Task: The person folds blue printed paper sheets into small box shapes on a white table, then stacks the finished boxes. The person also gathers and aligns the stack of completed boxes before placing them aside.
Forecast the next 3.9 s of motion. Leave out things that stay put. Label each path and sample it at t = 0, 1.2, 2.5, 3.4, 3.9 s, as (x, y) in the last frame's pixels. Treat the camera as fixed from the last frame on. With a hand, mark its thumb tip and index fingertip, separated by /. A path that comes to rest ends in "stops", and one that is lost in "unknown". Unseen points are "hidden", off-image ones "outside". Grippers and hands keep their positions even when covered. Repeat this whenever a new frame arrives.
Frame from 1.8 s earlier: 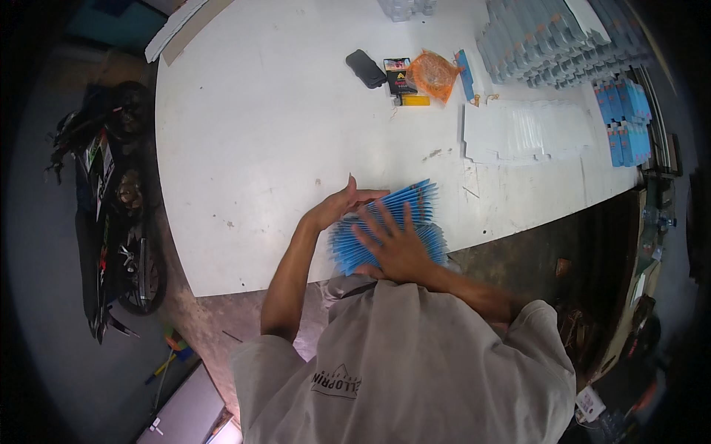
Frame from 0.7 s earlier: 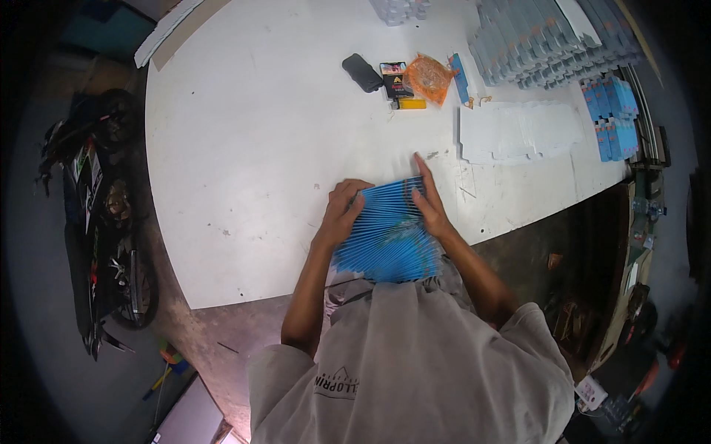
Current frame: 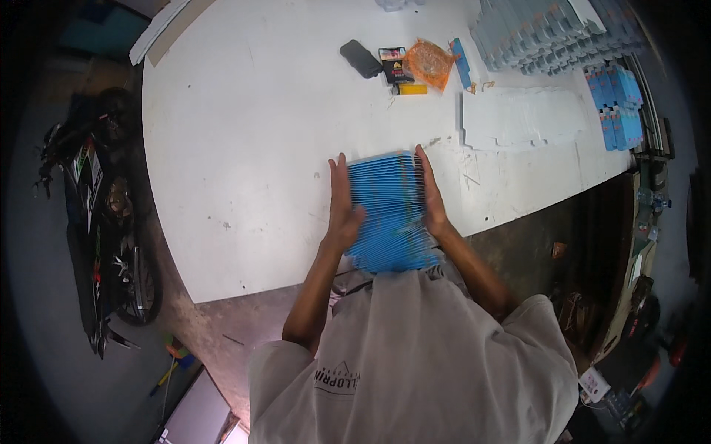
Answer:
stack of flat blue paper boxes: (387, 213) (384, 221) (385, 224) (389, 246) (384, 229)
left hand: (362, 205)/(342, 161) (361, 215)/(341, 177) (364, 184)/(359, 180) (368, 283)/(354, 219) (374, 249)/(361, 212)
right hand: (430, 198)/(421, 151) (428, 221)/(416, 179) (396, 185)/(394, 170) (425, 272)/(411, 210) (406, 246)/(398, 201)

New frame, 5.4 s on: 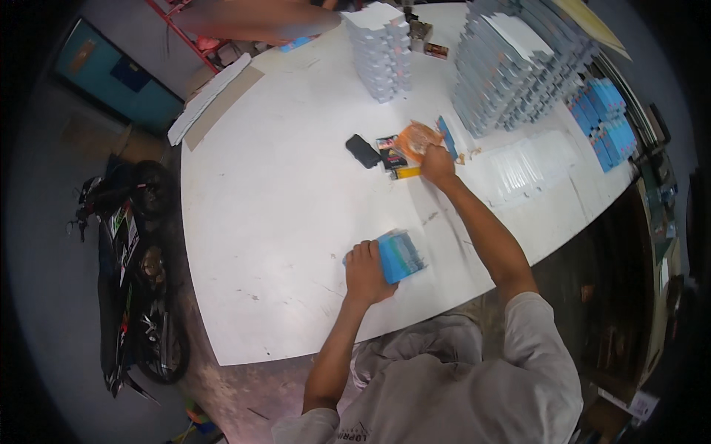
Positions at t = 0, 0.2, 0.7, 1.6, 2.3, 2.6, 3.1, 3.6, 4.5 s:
stack of flat blue paper boxes: (391, 256) (386, 257) (391, 250) (388, 256) (384, 267) (383, 270) (382, 270) (378, 274) (376, 276)
left hand: (393, 279)/(375, 245) (391, 278)/(374, 246) (399, 268)/(377, 241) (394, 277)/(371, 243) (395, 292)/(367, 254) (395, 287)/(367, 249) (388, 296)/(366, 245) (375, 287)/(370, 251) (376, 275)/(368, 259)
right hand: (424, 161)/(428, 153) (398, 131)/(403, 134) (385, 115)/(390, 109) (416, 285)/(396, 257) (420, 292)/(403, 260) (411, 299)/(396, 272) (401, 293)/(385, 271) (405, 290)/(383, 275) (401, 286)/(385, 278)

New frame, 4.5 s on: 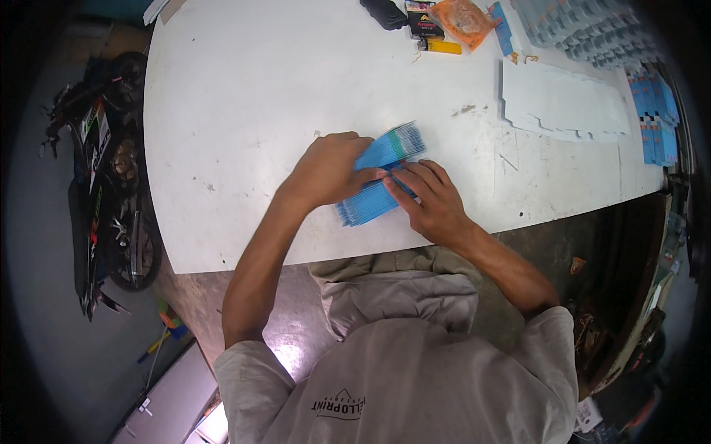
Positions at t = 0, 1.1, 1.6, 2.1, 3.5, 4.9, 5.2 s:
stack of flat blue paper boxes: (377, 175) (379, 172) (418, 173) (407, 176) (377, 184) (348, 174) (330, 189)
thin rubber band: hidden hidden hidden (541, 56) (527, 54) hidden hidden
left hand: (376, 174)/(370, 150) (367, 172)/(357, 158) (398, 180)/(396, 163) (416, 193)/(387, 169) (379, 214)/(357, 152) (362, 193)/(327, 160) (340, 200)/(319, 171)
right hand: (407, 197)/(389, 180) (395, 196)/(386, 179) (433, 196)/(429, 172) (416, 217)/(434, 197) (518, 61)/(521, 59) (417, 234)/(407, 226) (403, 249)/(389, 234)

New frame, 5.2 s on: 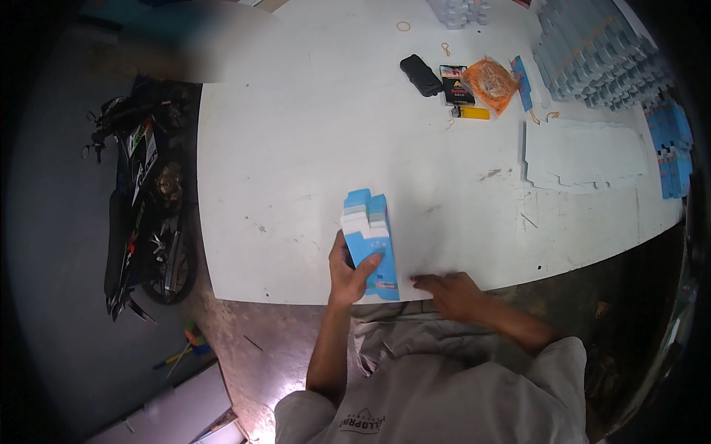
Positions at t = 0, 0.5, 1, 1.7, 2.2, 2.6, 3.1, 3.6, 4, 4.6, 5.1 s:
stack of flat blue paper boxes: (371, 243) (403, 261) (394, 251) (421, 251) (415, 255) (424, 254) (422, 247) (409, 234) (414, 230) (442, 235) (426, 249)
thin rubber band: hidden (416, 247) (403, 271) hidden hidden hidden hidden hidden hidden hidden hidden
left hand: (379, 254)/(362, 227) (409, 282)/(384, 239) (397, 267)/(385, 234) (428, 285)/(403, 221) (365, 282)/(390, 225) (401, 298)/(351, 231) (409, 273)/(375, 233) (424, 279)/(366, 228) (385, 289)/(352, 222) (366, 257)/(378, 209) (342, 263)/(368, 211)
right hand: (432, 298)/(420, 284) (410, 290)/(408, 216) (408, 319)/(415, 253) (490, 248)/(495, 206) (466, 263)/(466, 215) (496, 254)/(503, 210) (457, 272)/(488, 220) (452, 283)/(468, 226) (499, 256)/(502, 205) (507, 250)/(490, 201) (522, 243)/(505, 199)

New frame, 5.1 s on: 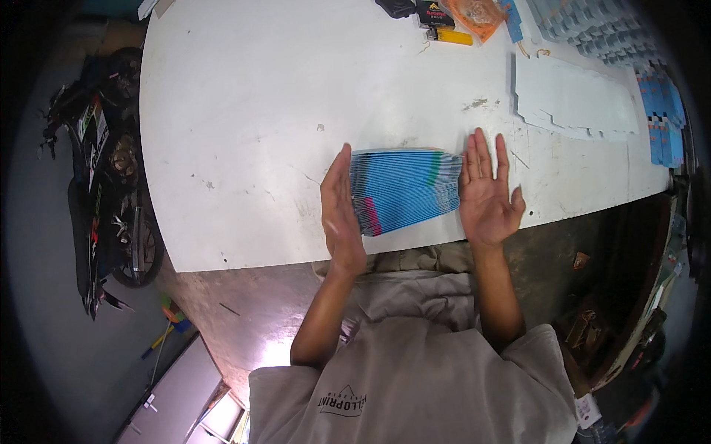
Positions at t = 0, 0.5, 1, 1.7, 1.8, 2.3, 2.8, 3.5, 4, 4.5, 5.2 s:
stack of flat blue paper boxes: (404, 189) (410, 180) (410, 183) (406, 188) (410, 194) (404, 197) (400, 196) (397, 194) (404, 187) (403, 181) (401, 172)
left hand: (299, 213)/(329, 147) (332, 181)/(357, 128) (313, 204)/(330, 135) (291, 262)/(302, 163) (291, 266)/(306, 168) (328, 284)/(310, 185) (335, 251)/(318, 167) (291, 217)/(320, 144) (296, 217)/(325, 140) (287, 216)/(315, 132) (319, 203)/(327, 139)
right hand: (519, 185)/(493, 134) (493, 194)/(465, 138) (500, 189)/(472, 135) (514, 206)/(493, 151) (513, 211)/(491, 151) (489, 215)/(493, 151) (454, 213)/(460, 151) (476, 185)/(450, 131) (500, 181)/(452, 128) (484, 193)/(448, 126) (469, 166)/(447, 116)

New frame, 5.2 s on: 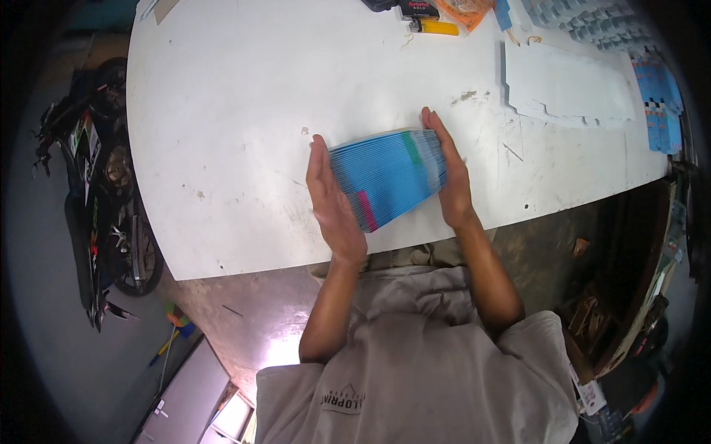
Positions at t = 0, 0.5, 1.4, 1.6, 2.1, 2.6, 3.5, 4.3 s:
stack of flat blue paper boxes: (388, 175) (391, 176) (389, 178) (393, 170) (395, 173) (396, 174) (383, 187) (379, 190)
thin rubber band: hidden hidden hidden hidden (402, 210) (421, 196) hidden hidden
left hand: (305, 214)/(312, 145) (418, 208)/(374, 142) (386, 204)/(367, 158) (386, 201)/(366, 163) (386, 200)/(369, 163) (386, 201)/(370, 164) (302, 220)/(295, 140) (301, 236)/(285, 154)
right hand: (458, 166)/(434, 113) (400, 208)/(402, 197) (375, 225)/(375, 231) (375, 220)/(367, 224) (379, 237)/(371, 244) (414, 217)/(404, 221) (449, 179)/(430, 126) (433, 176)/(444, 116)

